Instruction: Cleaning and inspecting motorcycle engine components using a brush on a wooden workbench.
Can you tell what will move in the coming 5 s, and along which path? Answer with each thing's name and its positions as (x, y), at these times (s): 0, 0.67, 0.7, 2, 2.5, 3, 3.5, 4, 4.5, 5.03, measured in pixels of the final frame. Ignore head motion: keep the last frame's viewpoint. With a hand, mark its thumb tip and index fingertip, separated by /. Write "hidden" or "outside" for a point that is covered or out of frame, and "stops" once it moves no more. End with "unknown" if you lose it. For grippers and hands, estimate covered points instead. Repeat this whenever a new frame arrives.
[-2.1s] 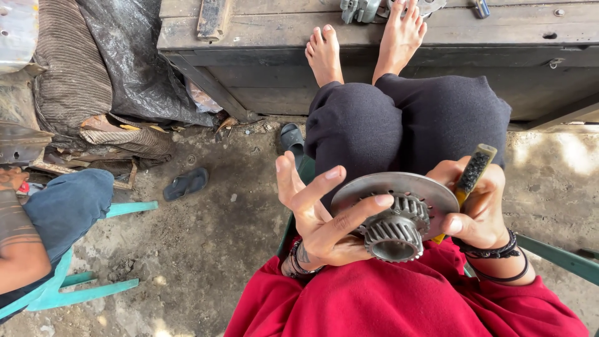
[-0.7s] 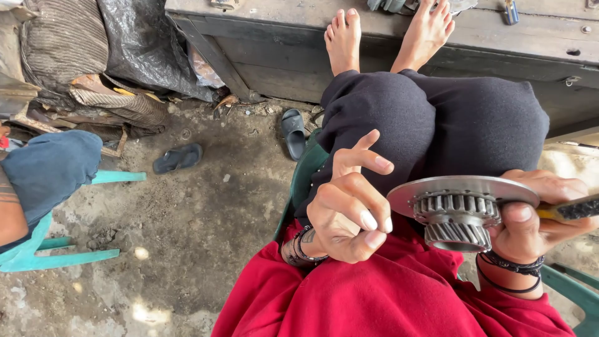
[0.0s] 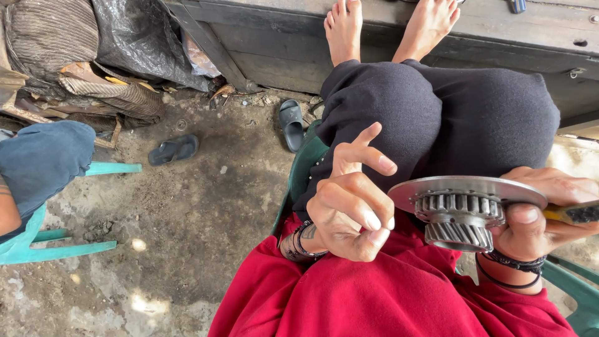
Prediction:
steel gear with disc flange: (461, 208) (462, 209) (462, 209) (474, 187) (403, 221) (363, 180) (376, 173) (365, 163) (368, 163) (440, 223)
yellow-handled wire brush: (562, 214) (563, 215) (563, 215) (574, 183) (467, 192) (528, 216) (463, 183) (516, 199) (460, 175) (555, 150)
left hand: (386, 223)/(371, 222) (396, 220)/(375, 214) (396, 220)/(375, 214) (299, 224)/(358, 122) (396, 267)/(428, 143) (346, 179)/(380, 112) (348, 218)/(367, 108) (332, 162)/(358, 102) (368, 221)/(365, 156) (408, 293)/(470, 177)
right hand: (522, 202)/(517, 202) (523, 199)/(517, 209) (523, 200)/(515, 208) (549, 185)/(555, 172) (439, 184)/(457, 208) (534, 210)/(468, 159) (466, 189)/(467, 170) (473, 197)/(449, 189) (479, 180)/(471, 170) (520, 162)/(486, 173)

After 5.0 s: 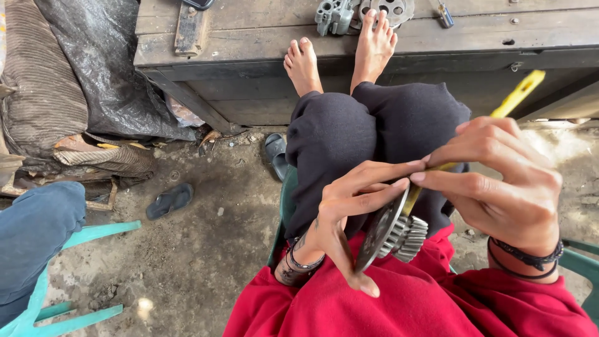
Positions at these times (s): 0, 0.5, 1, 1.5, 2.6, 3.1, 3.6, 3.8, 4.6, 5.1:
steel gear with disc flange: (388, 229) (382, 242) (343, 193) (335, 190) (317, 208) (333, 233) (371, 223) (391, 205) (388, 199) (386, 202)
yellow-handled wire brush: (463, 150) (441, 204) (423, 225) (374, 237) (400, 219) (376, 205) (447, 184) (474, 162) (466, 170) (472, 169)
left hand: (375, 301)/(403, 185) (382, 320)/(403, 197) (346, 280)/(307, 150) (357, 276)/(302, 150) (265, 269)/(304, 164) (284, 291)/(330, 196) (342, 268)/(388, 178) (358, 247)/(416, 169) (346, 234)/(411, 165) (347, 230)/(411, 165)
right hand: (441, 164)/(418, 178) (421, 224)/(432, 207) (426, 230)/(423, 210) (388, 244)/(366, 234) (399, 220)/(375, 216) (382, 213)/(385, 199) (438, 178)/(411, 191) (413, 201)/(401, 209) (400, 217)/(386, 218) (408, 211)/(389, 208)

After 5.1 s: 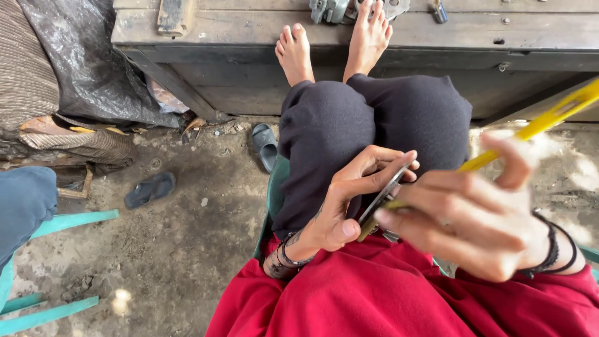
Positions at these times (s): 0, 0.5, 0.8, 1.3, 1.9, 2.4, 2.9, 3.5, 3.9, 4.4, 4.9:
steel gear with disc flange: (387, 194) (348, 185) (367, 187) (378, 206) (337, 224) (286, 83) outside outside outside outside outside
yellow-handled wire brush: (479, 161) (441, 180) (467, 173) (489, 174) (515, 190) outside outside outside outside outside (379, 29)
left hand: (346, 222)/(411, 156) (293, 212)/(352, 121) (321, 235)/(338, 123) (348, 242)/(356, 142) (334, 244)/(351, 138) (206, 95)/(314, 3) outside outside (356, 0)/(361, 20) (216, 19)/(222, 6) (225, 44)/(231, 25)
right hand: (410, 203)/(390, 200) (444, 186)/(442, 178) (467, 165)/(451, 161) (464, 166)/(469, 156) (484, 157)/(486, 145) outside outside outside outside outside (383, 31)/(382, 15)

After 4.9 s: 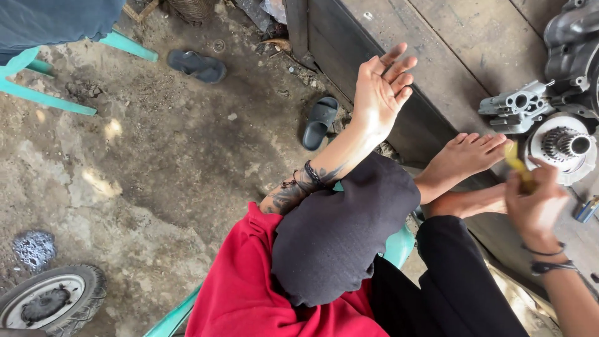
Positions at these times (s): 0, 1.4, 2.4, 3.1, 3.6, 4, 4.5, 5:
yellow-handled wire brush: (518, 167) (491, 223) (486, 221) (489, 223) (489, 220) (485, 217) (511, 219) (548, 153)
perforated metal disc with central hub shaft: hidden hidden hidden hidden (137, 59) (178, 46) (435, 60) (514, 148)
left hand: (379, 58)/(403, 47) (185, 64)/(200, 19) (193, 65)/(217, 18) (177, 74)/(202, 28) (154, 63)/(162, 44) (205, 63)/(193, 43) (423, 88)/(418, 88) (496, 157)/(460, 138)
right hand: (519, 172)/(536, 161) (483, 226)/(474, 224) (480, 226)/(470, 223) (481, 227)/(472, 225) (482, 226)/(472, 223) (478, 223)/(469, 220) (492, 218)/(506, 209) (500, 164)/(545, 143)

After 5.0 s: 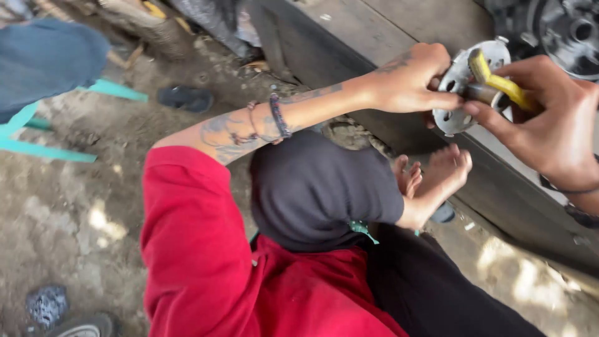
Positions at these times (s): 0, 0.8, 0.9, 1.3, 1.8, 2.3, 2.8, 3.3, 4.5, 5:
steel gear with disc flange: (530, 101) (530, 101) (530, 101) (530, 101) (530, 101) (531, 105) (538, 95) (545, 92) (574, 138) (574, 139)
yellow-handled wire brush: (501, 84) outside outside outside stops
small grey carburetor body: (482, 72) (482, 72) (482, 72) (474, 72) (457, 41) stops
perforated metal disc with central hub shaft: (471, 87) (456, 104) (452, 106) (428, 110) (392, 100) (392, 117) (396, 119) (394, 119) (396, 125) (402, 123)
left hand: (461, 104)/(425, 93) (448, 111)/(447, 94) (444, 112)/(443, 96) (418, 100)/(416, 106) (377, 82)/(374, 87) (377, 100)/(370, 101) (382, 103)/(373, 105) (383, 102)/(370, 104) (386, 108)/(375, 110) (384, 114)/(378, 112)
right hand: (465, 107)/(499, 80) (598, 160)/outside (593, 153)/outside (467, 93)/(490, 62) (441, 56)/(464, 37) (513, 107)/(551, 105) (531, 93)/(562, 94) (546, 95)/(564, 88) (536, 134)/(568, 129) (495, 136)/(525, 119)

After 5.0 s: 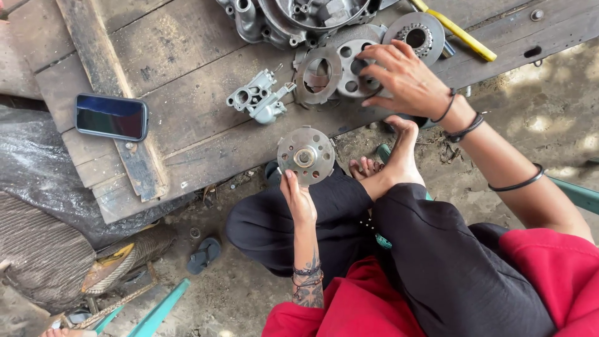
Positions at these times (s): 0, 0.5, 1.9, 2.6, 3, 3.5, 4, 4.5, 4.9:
perforated metal disc with central hub shaft: (306, 156) (305, 155) (347, 108) (346, 107) (348, 104) stops
round metal plate with large holes: (358, 67) (396, 52) hidden hidden hidden hidden hidden hidden hidden
left hand: (287, 174)/(286, 166) (289, 174)/(281, 156) (325, 143)/(308, 123) (340, 141)/(313, 113) (352, 133)/(315, 101) (352, 131)/(314, 103) (353, 133)/(315, 104) stops
right hand: (363, 106)/(363, 72) (433, 31)/(393, 38) (345, 124)/(345, 103) (345, 120)/(350, 101) (343, 111)/(357, 95) (343, 113)/(359, 95) (343, 112)/(353, 93) stops

